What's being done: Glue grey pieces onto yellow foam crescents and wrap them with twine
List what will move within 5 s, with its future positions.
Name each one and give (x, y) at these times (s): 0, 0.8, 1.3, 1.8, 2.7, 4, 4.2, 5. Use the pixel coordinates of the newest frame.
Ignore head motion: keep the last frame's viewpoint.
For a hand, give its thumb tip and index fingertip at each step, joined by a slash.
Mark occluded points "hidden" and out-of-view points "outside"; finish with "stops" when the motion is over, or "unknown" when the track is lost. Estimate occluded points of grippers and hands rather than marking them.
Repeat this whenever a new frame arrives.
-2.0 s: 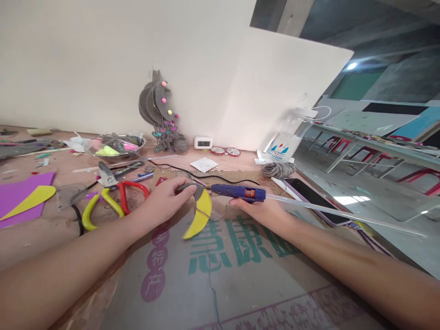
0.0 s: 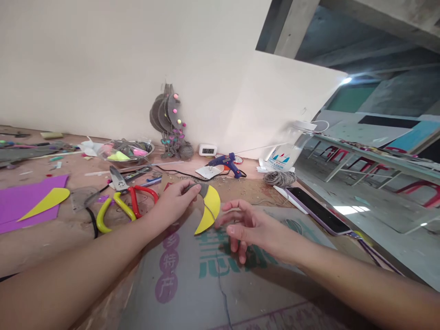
yellow foam crescent with grey end: (211, 206) (210, 211) (211, 212) (211, 212) (211, 213) (211, 224) (212, 224) (216, 223)
loose length of grey twine: (292, 226) (275, 227) (281, 221) (281, 223) (276, 217) (279, 220) (279, 220) (283, 220)
left hand: (201, 186)/(195, 198) (202, 190)/(195, 201) (202, 191)/(196, 202) (202, 191)/(195, 202) (203, 191)/(195, 201) (209, 200)/(206, 209) stops
right hand: (227, 227)/(223, 212) (228, 189)/(234, 195) (252, 192)/(236, 180) (249, 185)/(233, 179) (219, 212)/(214, 195) (221, 201)/(219, 202) (221, 200)/(219, 201) (225, 196)/(217, 190)

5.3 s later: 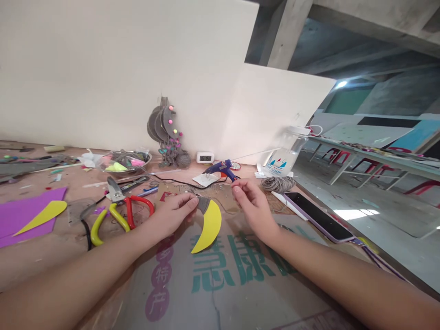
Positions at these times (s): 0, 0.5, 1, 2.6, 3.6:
yellow foam crescent with grey end: (211, 221) (213, 217) (213, 224) (216, 212) (214, 225)
loose length of grey twine: (280, 223) (283, 230) (283, 233) (275, 224) (282, 232)
left hand: (200, 198)/(193, 215) (197, 195)/(197, 211) (206, 207)/(204, 211) (200, 200)/(192, 213) (202, 206)/(198, 214)
right hand: (235, 189)/(231, 189) (217, 206)/(223, 218) (216, 209)/(222, 220) (305, 324)/(296, 316) (221, 203)/(222, 208)

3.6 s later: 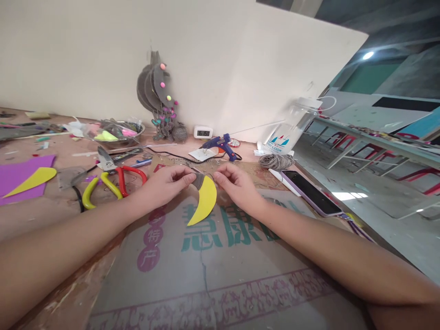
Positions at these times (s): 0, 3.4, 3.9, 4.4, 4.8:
yellow foam crescent with grey end: (207, 195) (205, 205) (205, 205) (206, 202) (204, 187)
left hand: (196, 176)/(192, 185) (200, 183)/(197, 191) (199, 184)/(199, 191) (198, 178)/(198, 187) (192, 168)/(193, 172)

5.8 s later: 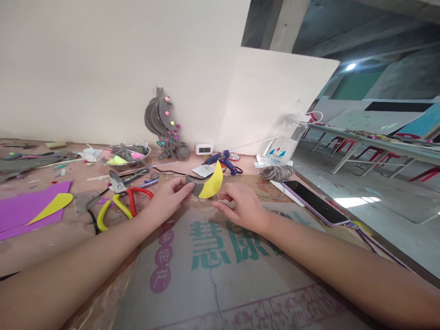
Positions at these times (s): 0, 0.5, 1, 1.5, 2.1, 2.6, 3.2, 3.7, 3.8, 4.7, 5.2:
blue hot glue gun: (223, 159) (223, 159) (223, 159) (222, 159) (232, 146) (240, 188) (237, 201) stops
loose length of grey twine: (265, 200) (263, 199) (249, 199) (214, 207) stops
right hand: (216, 201)/(223, 200) (220, 188)/(224, 195) (229, 173)/(230, 177) (232, 173)/(233, 159) (227, 157)/(227, 158) (233, 195)/(230, 195) (224, 212)/(235, 209) stops

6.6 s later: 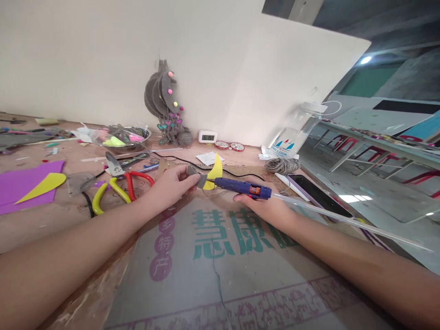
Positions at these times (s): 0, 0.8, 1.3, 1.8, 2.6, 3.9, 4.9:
blue hot glue gun: (244, 188) (246, 186) (246, 186) (270, 155) (225, 146) (228, 149) (228, 149)
yellow foam crescent with grey end: (213, 175) (214, 178) (214, 178) (216, 177) (214, 172) (219, 183) (220, 193)
loose length of grey twine: (223, 193) (223, 193) (223, 193) (223, 193) (223, 193) (275, 194) (272, 190)
left hand: (200, 176)/(191, 186) (202, 176)/(191, 186) (203, 178)/(191, 187) (203, 177)/(193, 187) (201, 172)/(193, 182) (204, 186)/(211, 190) (212, 201)/(211, 192)
right hand: (233, 196)/(240, 193) (235, 193)/(242, 190) (235, 192)/(242, 192) (264, 160)/(252, 175) (225, 152)/(229, 152) (218, 190)/(211, 190) (222, 179)/(219, 183)

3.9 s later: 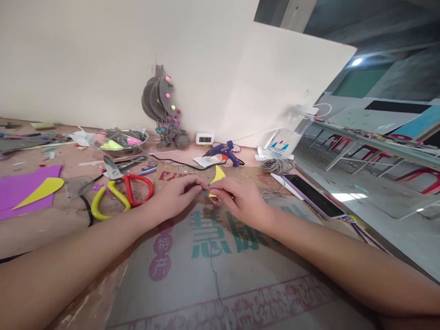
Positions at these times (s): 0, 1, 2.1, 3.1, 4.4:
yellow foam crescent with grey end: (216, 184) (217, 194) (210, 195) (212, 198) (212, 202)
loose length of grey twine: (267, 194) (264, 190) (262, 186) (262, 183) (262, 194)
left hand: (202, 188)/(208, 191) (209, 202)/(208, 193) (202, 184)/(204, 172) (204, 184)/(207, 176) (204, 189)/(206, 176)
right hand: (214, 191)/(208, 192) (218, 180)/(215, 184) (218, 190)/(214, 191) (222, 182)/(223, 185) (215, 183)/(212, 185)

